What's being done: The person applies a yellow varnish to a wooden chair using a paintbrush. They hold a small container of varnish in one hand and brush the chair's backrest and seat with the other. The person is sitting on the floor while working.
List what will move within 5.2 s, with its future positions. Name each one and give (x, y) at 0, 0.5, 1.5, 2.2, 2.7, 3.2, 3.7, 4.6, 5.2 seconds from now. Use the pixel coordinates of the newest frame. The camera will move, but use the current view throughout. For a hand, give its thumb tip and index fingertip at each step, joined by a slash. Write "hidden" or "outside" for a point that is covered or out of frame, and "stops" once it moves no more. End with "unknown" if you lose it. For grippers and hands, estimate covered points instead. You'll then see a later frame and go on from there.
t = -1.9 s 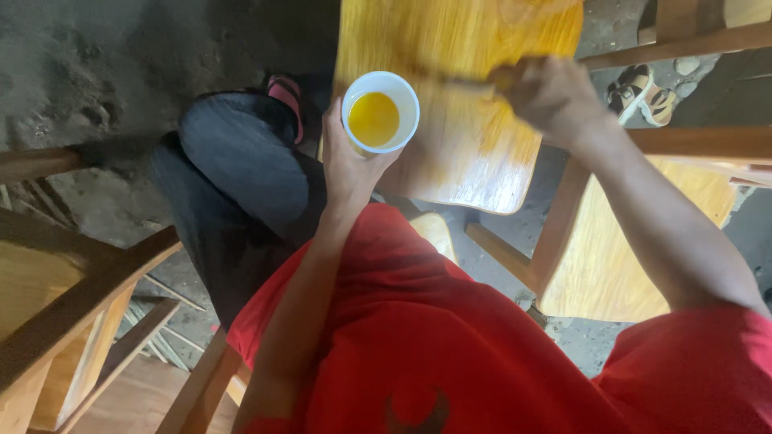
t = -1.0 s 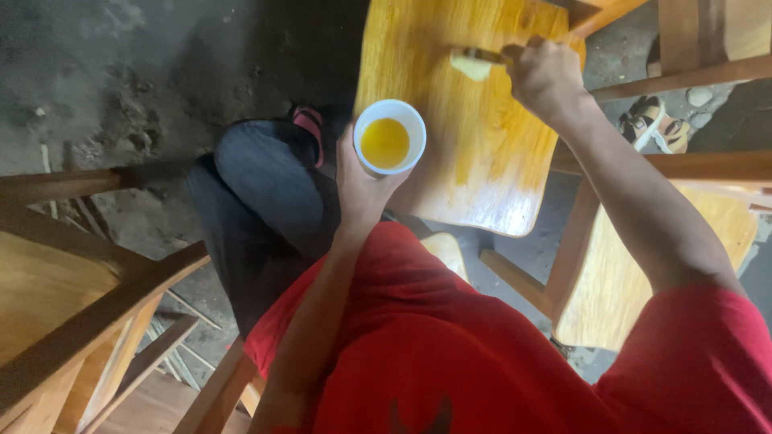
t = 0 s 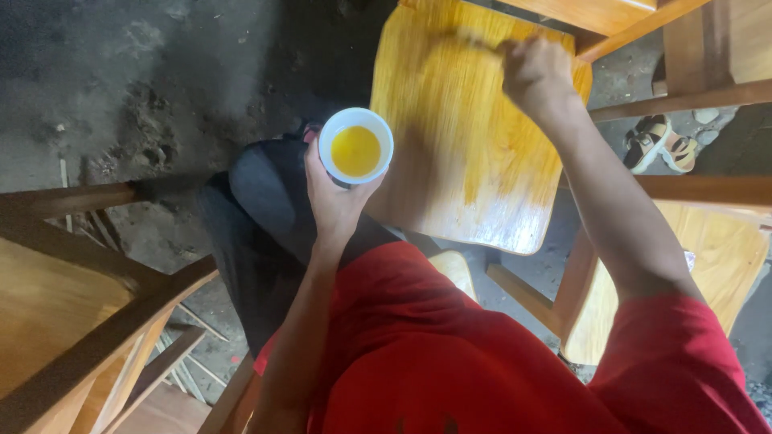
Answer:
white plastic cup of varnish: (356, 147) (350, 147) (312, 153) (288, 154) (302, 133) (315, 92) (318, 98) (340, 110) (364, 128)
yellow-handled paintbrush: (485, 45) (465, 177) (416, 16) (429, 114) (477, 89) (480, 169) (483, 91) (508, 184) (506, 181)
left hand: (383, 171)/(318, 134) (383, 167)/(313, 133) (352, 172)/(273, 150) (339, 175)/(243, 150) (359, 168)/(245, 117) (357, 118)/(271, 81) (359, 121)/(278, 85) (378, 141)/(300, 98) (399, 159)/(323, 115)
right hand: (519, 68)/(508, 61) (482, 169)/(481, 170) (433, 35)/(437, 45) (437, 104)/(435, 96) (499, 94)/(506, 90) (503, 185)/(495, 168) (499, 108)/(503, 102) (531, 197)/(513, 185) (527, 194)/(519, 190)

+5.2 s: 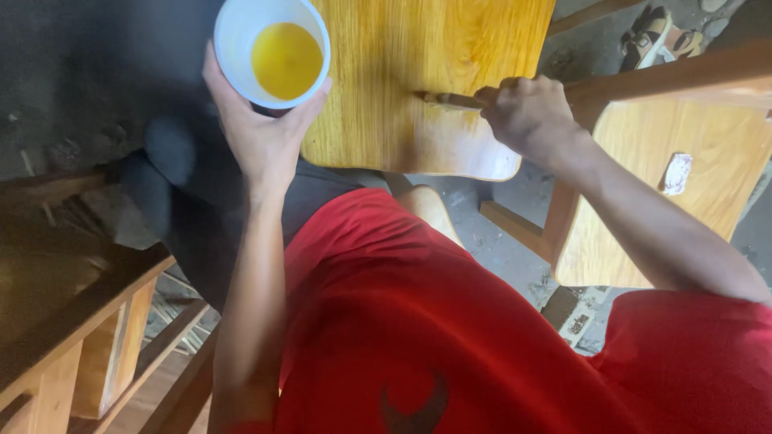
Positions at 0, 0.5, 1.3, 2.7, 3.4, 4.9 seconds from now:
white plastic cup of varnish: (273, 52) (367, 82) (396, 106) (383, 95) (367, 92) (364, 96)
yellow-handled paintbrush: (464, 101) (507, 69) (409, 99) (507, 103) (514, 73) (500, 157)
left hand: (325, 85)/(219, 41) (386, 121)/(327, 60) (406, 133)/(368, 76) (402, 126)/(346, 77) (391, 123)/(325, 79) (391, 125)/(324, 80)
right hand: (487, 112)/(481, 110) (527, 81)/(526, 61) (425, 105)/(437, 86) (529, 111)/(531, 90) (540, 97)/(554, 100) (524, 171)/(515, 161)

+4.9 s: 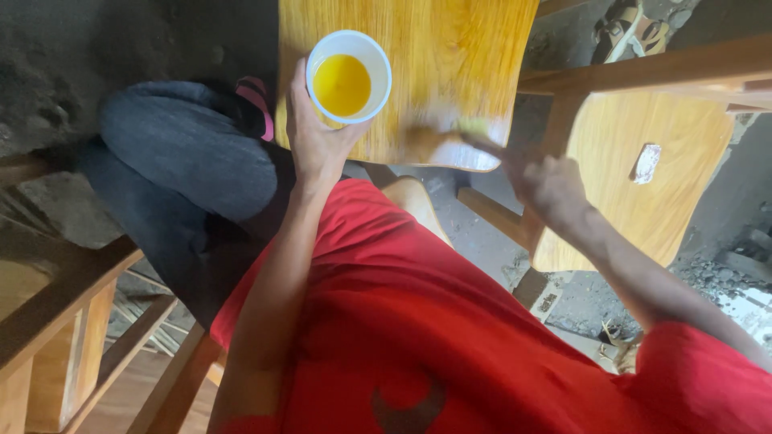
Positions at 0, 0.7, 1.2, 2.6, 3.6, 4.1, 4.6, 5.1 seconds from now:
white plastic cup of varnish: (347, 78) (349, 73) (344, 76) (292, 57) (240, 48) (232, 46) (189, 46) (187, 47)
yellow-handled paintbrush: (486, 145) (519, 132) (545, 78) (446, 132) (384, 141) (352, 146) (307, 101) (319, 41)
left hand: (377, 110)/(303, 59) (376, 109)/(302, 59) (373, 110)/(297, 61) (329, 95)/(240, 47) (289, 74)/(185, 39) (284, 71)/(178, 41) (247, 68)/(130, 39) (245, 69)/(129, 42)
right hand: (510, 159)/(502, 149) (537, 139)/(519, 127) (571, 95)/(578, 96) (466, 127)/(467, 139) unknown

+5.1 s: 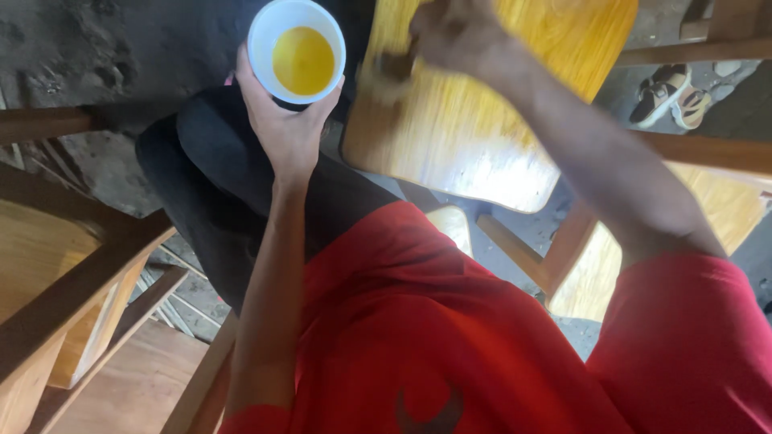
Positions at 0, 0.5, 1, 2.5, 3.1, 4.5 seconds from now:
white plastic cup of varnish: (296, 53) (306, 52) (313, 55) (346, 63) stops
yellow-handled paintbrush: (404, 63) outside hidden outside (643, 40) (702, 38)
left hand: (340, 81)/(247, 41) (346, 81)/(254, 40) (349, 84)/(264, 37) (377, 98)/(302, 43) (377, 98)/(303, 41) (380, 99)/(312, 41)
right hand: (423, 37)/(428, 47) (469, 22)/(452, 5) outside (621, 20)/(599, 5) (648, 79)/(647, 53) (685, 56)/(703, 24)

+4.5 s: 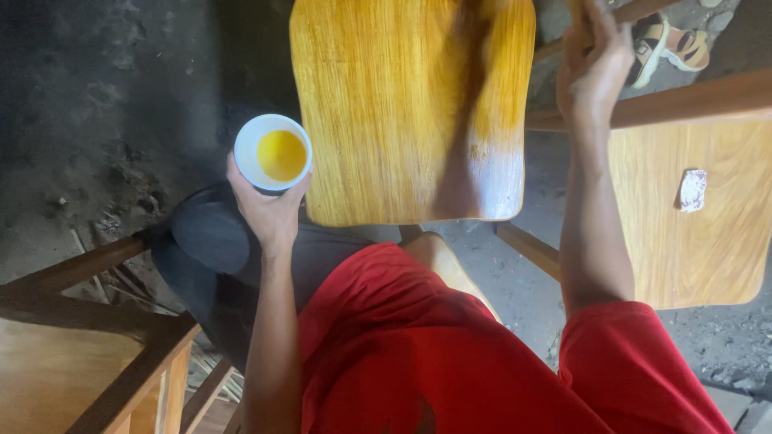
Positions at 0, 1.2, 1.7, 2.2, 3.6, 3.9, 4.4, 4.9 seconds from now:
yellow-handled paintbrush: (581, 18) (545, 4) hidden hidden (565, 12) (553, 27) (463, 9) (425, 4)
right hand: (576, 37)/(574, 8) (555, 42)/(561, 9) outside unknown

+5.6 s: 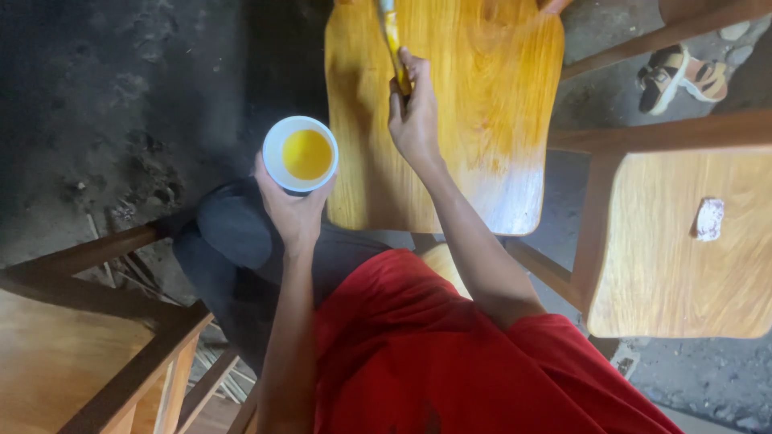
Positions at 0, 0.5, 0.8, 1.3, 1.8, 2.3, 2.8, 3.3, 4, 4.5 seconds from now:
yellow-handled paintbrush: (392, 33) (410, 40) (417, 19) (399, 21) (367, 28) (369, 39) (366, 43) (364, 33) (362, 50) (350, 16)
right hand: (401, 87)/(401, 63) (416, 89)/(422, 62) (425, 45)/(412, 15) (404, 33)/(390, 11) (387, 73)/(376, 40) (397, 62)/(389, 64) (381, 71)/(378, 59) (374, 70)/(369, 60) (374, 85)/(372, 75) (362, 64)/(360, 48)

